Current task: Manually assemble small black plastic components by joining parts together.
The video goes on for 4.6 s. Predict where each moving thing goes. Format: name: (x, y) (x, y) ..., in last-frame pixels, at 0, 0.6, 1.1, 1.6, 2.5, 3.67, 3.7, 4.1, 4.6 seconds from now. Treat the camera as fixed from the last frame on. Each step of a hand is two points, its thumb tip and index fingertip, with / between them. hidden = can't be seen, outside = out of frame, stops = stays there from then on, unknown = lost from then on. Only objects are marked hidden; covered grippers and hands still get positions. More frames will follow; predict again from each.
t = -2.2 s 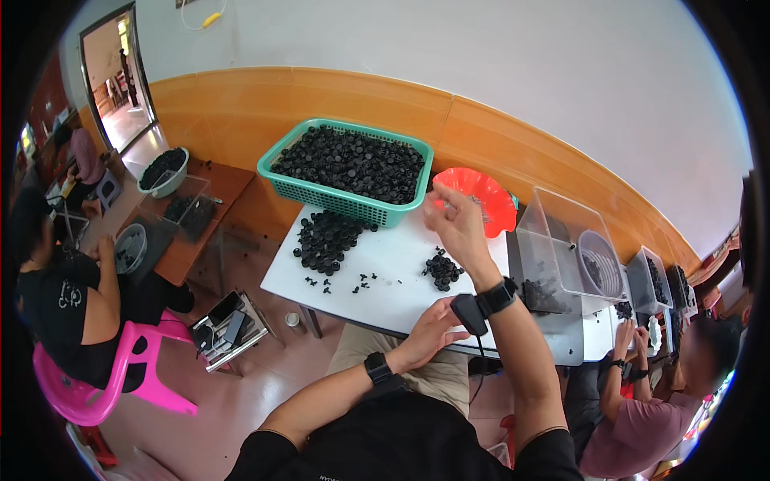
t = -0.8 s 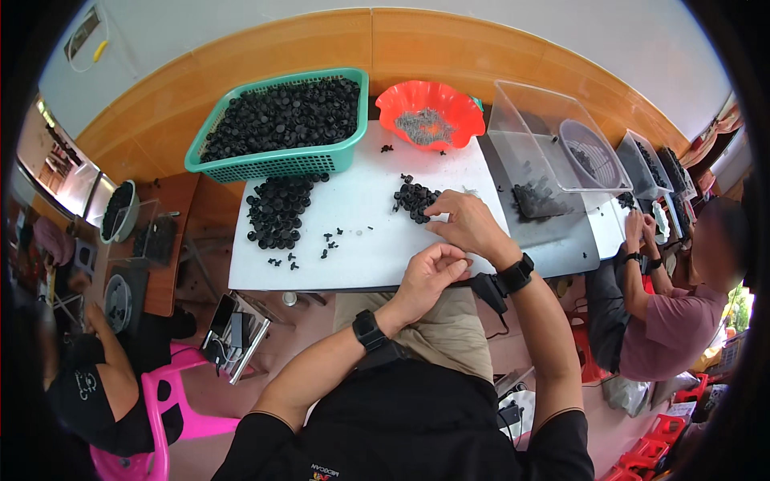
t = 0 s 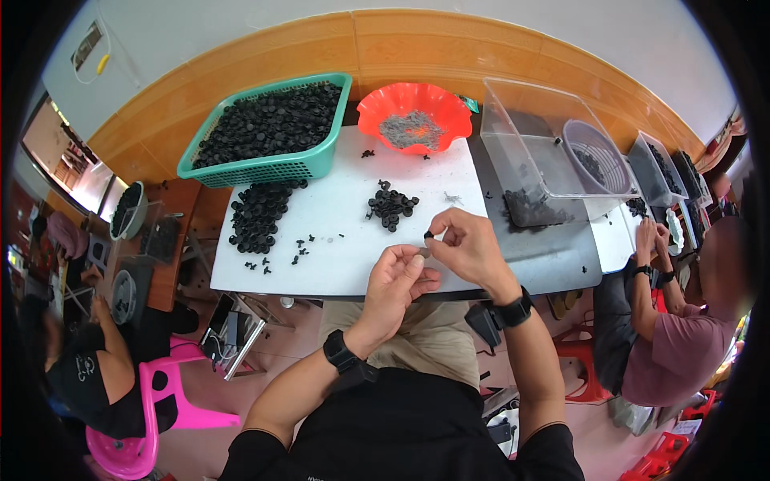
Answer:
small black plastic stem piece: (428, 236) (429, 260) (431, 264) (428, 263) (433, 266) stops
left hand: (419, 259)/(422, 252) (425, 264)/(425, 258) (426, 270)/(426, 262) (422, 269)/(424, 262) (426, 274)/(428, 260) (429, 270)/(433, 265) (428, 270)/(432, 265) (426, 267)/(430, 267) (424, 261)/(429, 251)
right hand: (433, 245)/(437, 235) (470, 214)/(471, 207) (468, 203)/(467, 199) (469, 215)/(461, 206) (442, 270)/(439, 262) (443, 279)/(442, 256) (442, 280)/(441, 255) (438, 278)/(439, 254) (440, 272)/(435, 249)

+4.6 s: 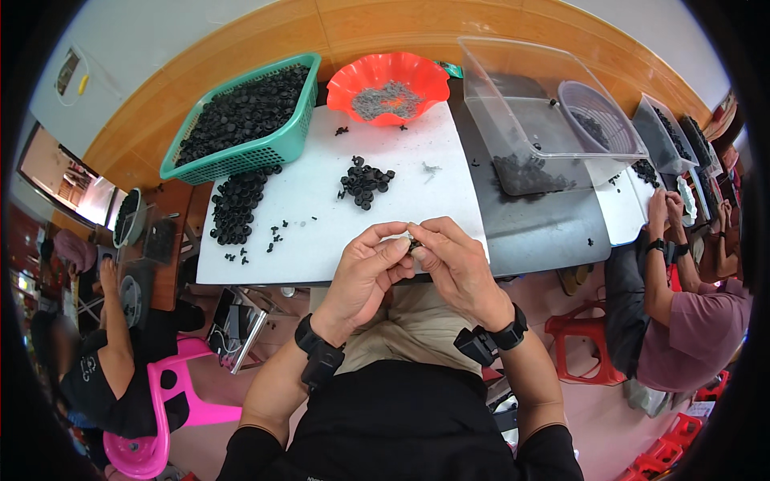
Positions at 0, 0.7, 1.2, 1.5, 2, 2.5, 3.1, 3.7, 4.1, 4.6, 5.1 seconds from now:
small black plastic stem piece: (414, 243) (413, 240) (412, 238) (411, 237) (412, 239) (424, 236) (430, 234) (430, 234) (438, 234) stops
tiny grey pin: hidden hidden hidden hidden hidden (415, 238) (422, 231) (421, 232) (431, 232) stops
left hand: (399, 240)/(407, 230) (397, 239)/(406, 230) (394, 234)/(407, 229) (395, 235)/(406, 230) (396, 238)/(402, 231) (403, 246)/(410, 234) (357, 212)/(352, 201) (335, 206)/(331, 190) (277, 214)/(271, 200) (257, 210)/(250, 204) (284, 216)/(279, 214)
right hand: (418, 252)/(410, 227) (413, 250)/(415, 233) (413, 247)/(417, 231) (412, 245)/(418, 231) (412, 250)/(414, 230) (424, 242)/(427, 228) (429, 240)/(431, 230) (430, 241)/(429, 229) (437, 241)/(437, 230) stops

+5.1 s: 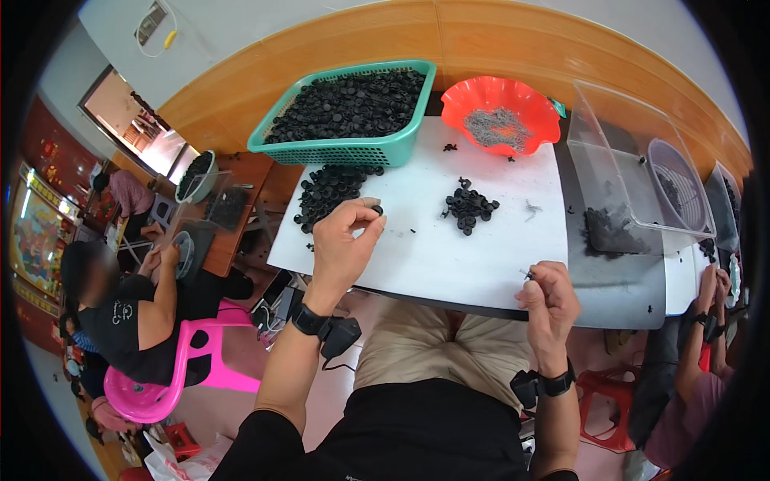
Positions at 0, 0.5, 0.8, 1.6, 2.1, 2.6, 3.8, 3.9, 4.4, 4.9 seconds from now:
small black plastic stem piece: (531, 275) (524, 273) (492, 262) (486, 267) (482, 273) (478, 275) (477, 289) (478, 289) (479, 291) (483, 297)
tiny grey pin: (525, 272) (517, 269) (483, 258) (478, 264) (475, 270) (472, 272) hidden hidden hidden hidden
round black plastic cap: (377, 210) (430, 250) (456, 261) (460, 266) (451, 263) (455, 266) (470, 284) (471, 284) (474, 289) (480, 295)
left hand: (380, 220)/(375, 217) (430, 261)/(431, 241) (443, 262)/(454, 253) (445, 269)/(450, 262) (437, 270)/(440, 253) (440, 269)/(444, 259) (455, 287)/(464, 277) (456, 288)/(465, 277) (459, 290)/(468, 281) (465, 297)/(474, 290)
right hand: (528, 282)/(530, 271) (520, 282)/(524, 267) (485, 273)/(493, 256) (479, 277)/(488, 261) (479, 282)/(487, 266) (478, 282)/(486, 267) (475, 297)/(484, 282) (476, 297)/(485, 282) (480, 299)/(488, 286) (487, 302)/(493, 293)

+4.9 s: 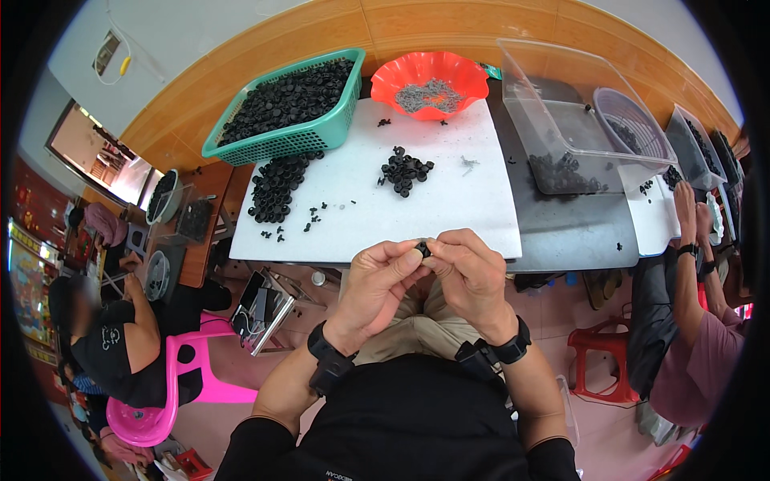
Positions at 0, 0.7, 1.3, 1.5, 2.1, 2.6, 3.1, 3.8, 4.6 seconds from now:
small black plastic stem piece: (426, 251) (435, 253) (431, 266) hidden hidden hidden hidden hidden hidden
round black plastic cap: (422, 249) (433, 251) (429, 265) (426, 275) (386, 256) hidden hidden hidden hidden
left hand: (408, 253)/(416, 246) (421, 257)/(427, 250) (418, 262)/(415, 256) (415, 274)/(409, 266) (383, 264)/(378, 257) (264, 108)/(262, 107) (295, 167)/(290, 159) (301, 188)/(302, 183) (369, 217)/(368, 212)
right hand: (432, 256)/(432, 244) (435, 259)/(437, 243) (429, 278)/(420, 251) (423, 286)/(418, 264) (413, 281)/(412, 255) (433, 268)/(434, 253) (448, 264)/(447, 252) (447, 263)/(446, 252) (408, 205)/(414, 196)

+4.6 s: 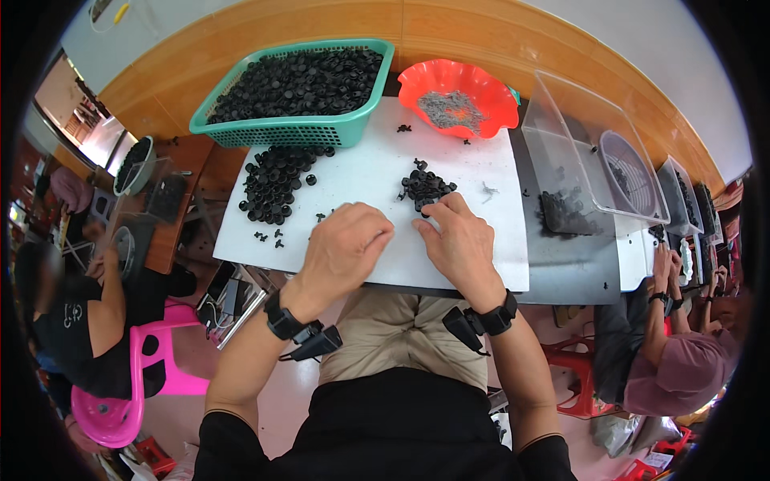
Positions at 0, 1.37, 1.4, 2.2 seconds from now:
small black plastic stem piece: (425, 213) (426, 253) stops
left hand: (386, 235)/(387, 230) (419, 261)/(422, 250) (418, 261)/(422, 251) (418, 268)/(420, 256)
right hand: (422, 223)/(429, 214) (498, 208)/(494, 202) stops

